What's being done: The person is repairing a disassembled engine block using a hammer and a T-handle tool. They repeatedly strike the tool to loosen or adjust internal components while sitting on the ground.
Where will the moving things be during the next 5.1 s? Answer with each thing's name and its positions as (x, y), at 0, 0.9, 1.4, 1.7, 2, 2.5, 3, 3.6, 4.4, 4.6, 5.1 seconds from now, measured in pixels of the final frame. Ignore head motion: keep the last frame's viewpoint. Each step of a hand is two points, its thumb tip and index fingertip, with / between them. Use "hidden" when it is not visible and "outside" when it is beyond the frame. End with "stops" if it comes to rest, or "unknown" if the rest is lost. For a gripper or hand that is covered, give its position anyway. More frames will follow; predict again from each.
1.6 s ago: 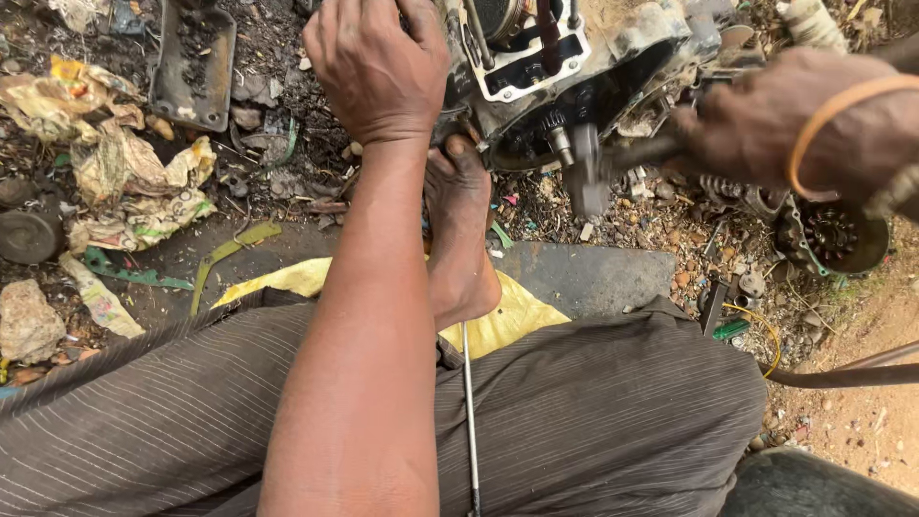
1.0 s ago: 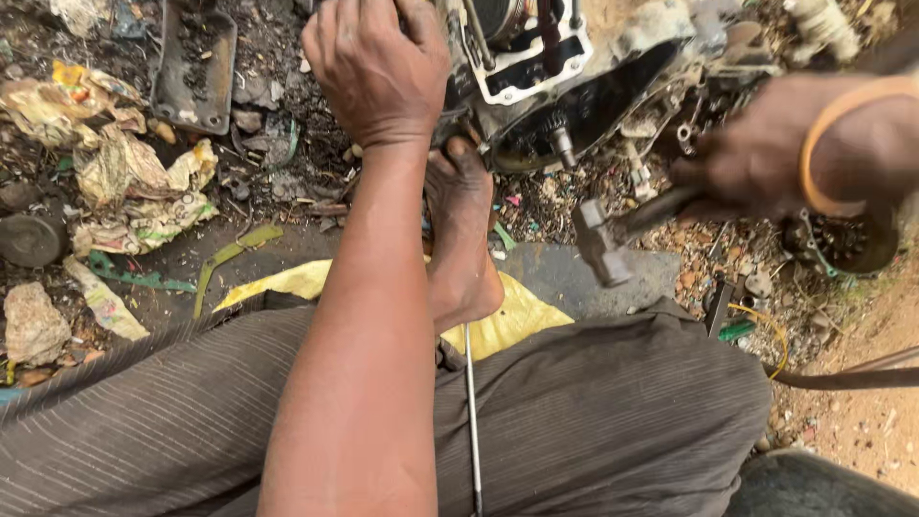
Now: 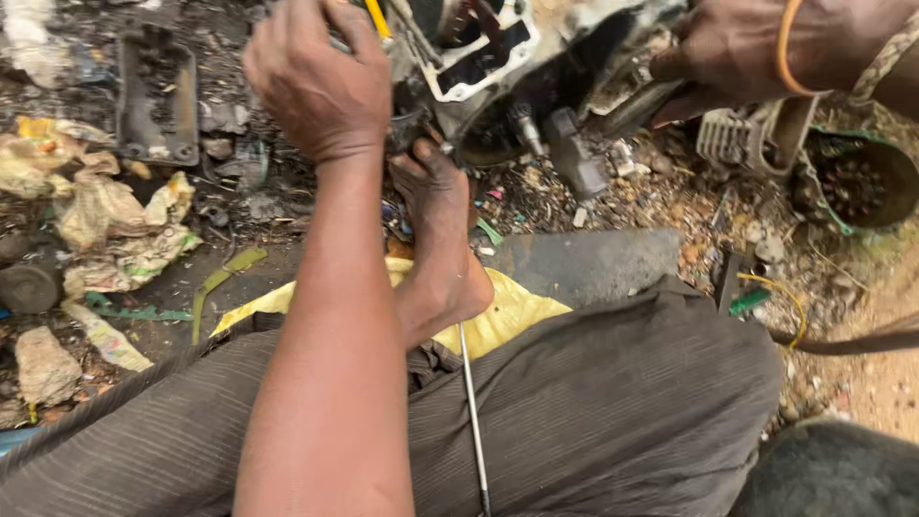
metal hammer: (646, 103) (590, 169) (586, 144) (592, 133) (607, 198) (601, 128) (605, 140) (696, 252) (715, 246) stops
T-handle socket wrench: (472, 414) (472, 414) (472, 414) (472, 414) (472, 414) (472, 414) (472, 414) (472, 414) (462, 430) (478, 432) (701, 249)
left hand: outside/(322, 1) (300, 14)/(301, 34) (303, 15)/(302, 35) (309, 13)/(305, 32) (307, 14)/(305, 32) (306, 13)/(306, 37) (308, 15)/(307, 38) (317, 13)/(307, 36) (386, 306)/(384, 287) (398, 307)/(400, 288) (413, 326)/(425, 307)
right hand: (684, 148)/(698, 92) (639, 180)/(674, 170) (647, 156)/(676, 129) (627, 164)/(672, 142) (636, 191)/(673, 169) (630, 172)/(664, 144) (658, 166)/(678, 139) (688, 268)/(707, 249) (478, 511)/(457, 464) outside/(472, 489) (770, 308)/(757, 314)

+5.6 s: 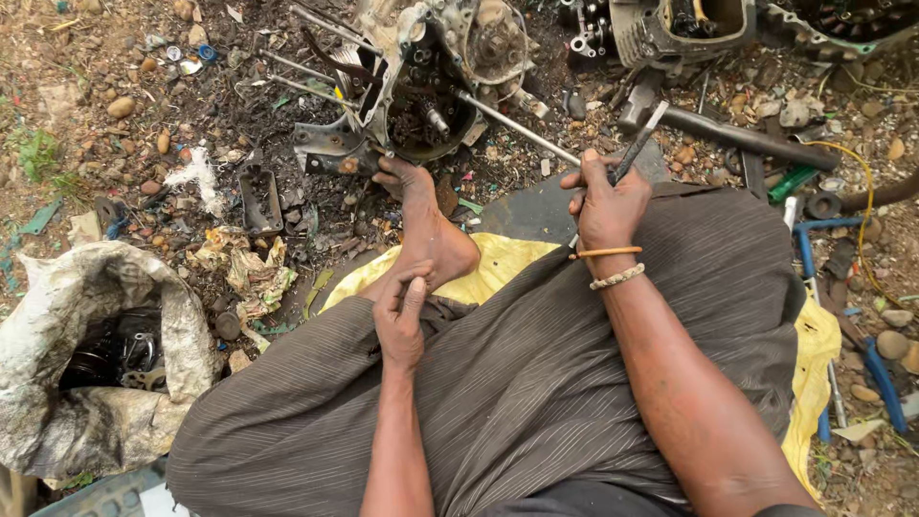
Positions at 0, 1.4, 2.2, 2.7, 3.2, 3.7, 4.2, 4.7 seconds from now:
T-handle socket wrench: (538, 139) (566, 147) (571, 148) (511, 139) (513, 148) (514, 140) (516, 140) (526, 139)
left hand: (419, 281)/(428, 272) (705, 180)/(693, 180) (669, 165)/(648, 191) (620, 147)/(589, 173) (636, 140)/(636, 138) (646, 151)/(647, 141) (651, 145)/(643, 148) (680, 104)/(669, 145)
right hand: (590, 150)/(588, 162) (588, 191)/(597, 199) (636, 189)/(640, 192) (593, 170)/(579, 167) (548, 173)/(550, 185) (553, 164)/(557, 183) (564, 166)/(571, 188) (559, 170)/(563, 175)

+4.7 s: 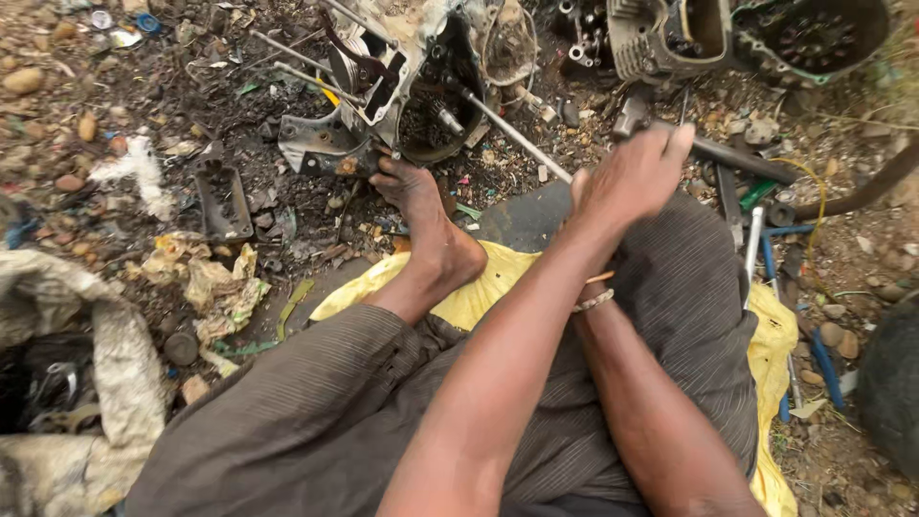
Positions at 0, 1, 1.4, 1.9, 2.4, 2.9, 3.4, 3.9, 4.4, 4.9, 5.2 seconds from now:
metal hammer: (704, 148) (704, 148) (704, 148) (704, 148) (704, 148) (704, 148) (704, 148) (698, 142) (700, 126) (582, 78) (553, 74)
T-handle socket wrench: (526, 144) (561, 163) (569, 162) (589, 180) (543, 163) (505, 299) (496, 315) stops
left hand: (693, 118)/(672, 156) (712, 208)/(695, 220) (731, 194)/(714, 202) (763, 208)/(737, 222) (675, 201)/(642, 219) (494, 345)/(494, 369) (290, 133)/(285, 152) (284, 100)/(282, 108) (302, 97)/(307, 110) (311, 104)/(314, 112) (311, 99)/(313, 110)
right hand: (577, 176)/(574, 182) (618, 209)/(611, 231) (630, 196)/(625, 217) (645, 223)/(641, 240) (608, 208)/(606, 219) (533, 350)/(544, 349) (622, 262)/(621, 261) (709, 168)/(721, 165) (718, 141)/(732, 125) (630, 86)/(627, 48) (592, 57)/(585, 22)

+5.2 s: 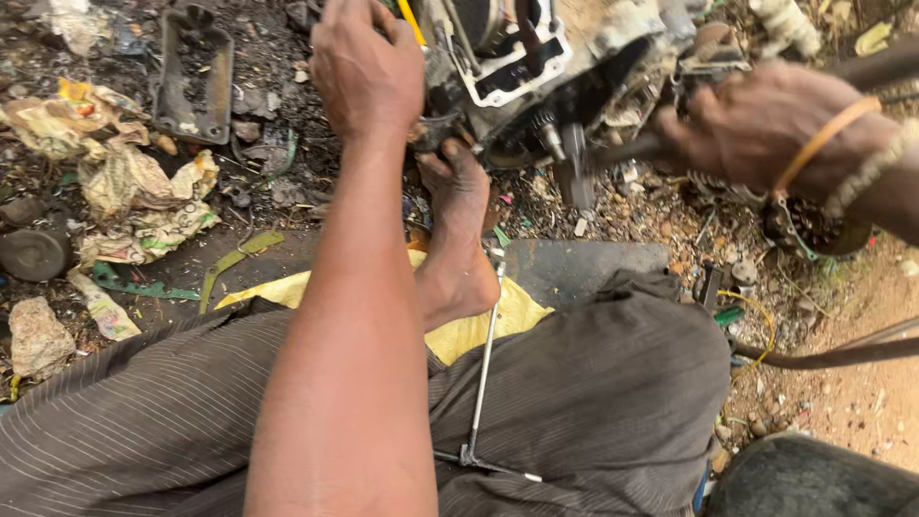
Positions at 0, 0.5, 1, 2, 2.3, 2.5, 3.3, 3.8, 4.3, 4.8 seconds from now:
metal hammer: (649, 148) (652, 138) (676, 152) (660, 191) (662, 107) (666, 179) (648, 139) (666, 154) (697, 290) (695, 285)
left hand: (384, 19)/(377, 32) (389, 18)/(383, 34) (383, 19)/(380, 29) (388, 22)/(382, 31) (391, 19)/(380, 27) (389, 25)/(383, 39) (396, 18)/(364, 26) (388, 21)/(366, 32) (438, 133)/(438, 140) (488, 97)/(493, 120)
right hand: (706, 159)/(711, 121) (732, 144)/(714, 107) (736, 166)/(760, 125) (708, 192)/(720, 154) (706, 148)/(716, 127) (713, 183)/(743, 154) (703, 148)/(695, 115) (720, 172)/(723, 141) (693, 299)/(709, 286) (599, 244)/(599, 238)

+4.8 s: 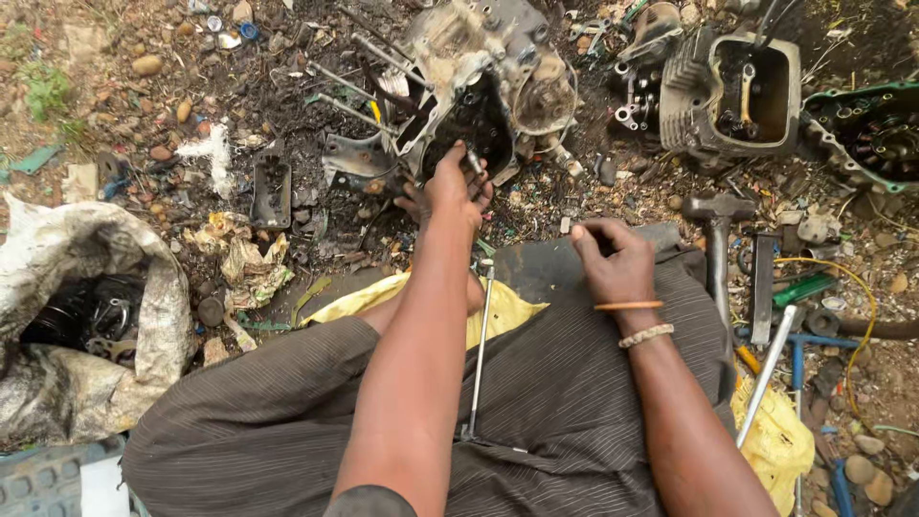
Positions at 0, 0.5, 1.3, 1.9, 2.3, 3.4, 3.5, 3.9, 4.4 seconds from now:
T-handle socket wrench: (481, 352) (481, 352) (481, 352) (481, 352) (485, 350) (558, 203) (555, 203) (540, 205) (541, 202)
crumpled yellowish wrapper: (253, 269) (253, 269) (253, 269) (250, 254) (260, 253) (216, 248) stops
left hand: (459, 141)/(472, 156) (464, 157)/(474, 162) (120, 284)/(153, 268) (268, 271)/(257, 273) (249, 285)/(244, 266) (416, 300)/(399, 276) (467, 313)/(455, 290) (459, 326)/(455, 306) (465, 321)/(462, 303)
right hand: (572, 232)/(576, 227) (582, 221)/(578, 220) (606, 202)/(601, 202) (589, 219)/(589, 218) (466, 446)/(465, 434) (596, 245)/(590, 236) (589, 231)/(584, 220) stops

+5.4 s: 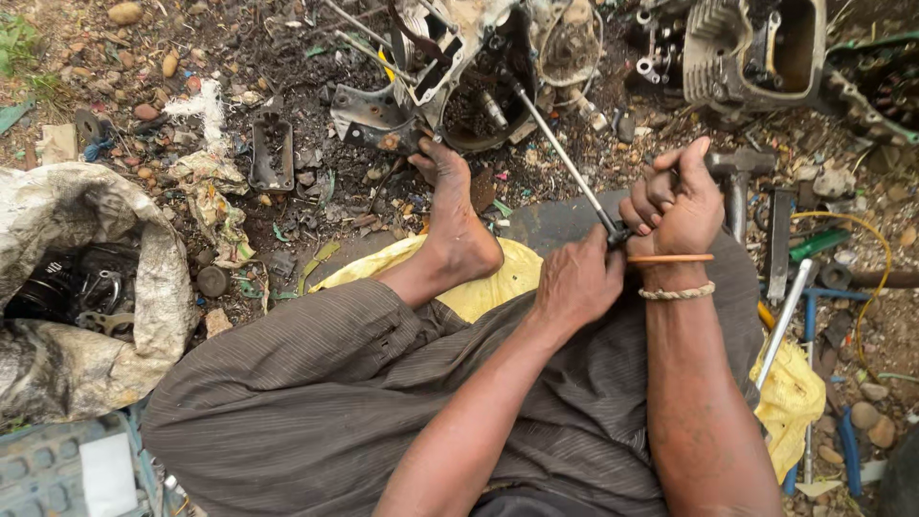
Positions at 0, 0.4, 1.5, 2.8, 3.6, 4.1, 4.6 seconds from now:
T-handle socket wrench: (566, 159) (568, 161) (570, 158) (585, 152) (628, 186) (627, 166) (548, 169)
left hand: (616, 250)/(605, 245) (617, 251)/(605, 249) (612, 252)/(609, 245) (764, 194)/(726, 209) (771, 270)/(753, 272) (742, 239)/(730, 251) (529, 239)/(550, 231)
right hand: (712, 140)/(665, 167) (716, 165)/(683, 172) (739, 152)/(693, 154) (648, 216)/(629, 201) (669, 259)/(677, 237) (692, 245)/(714, 212) (577, 236)/(567, 186)

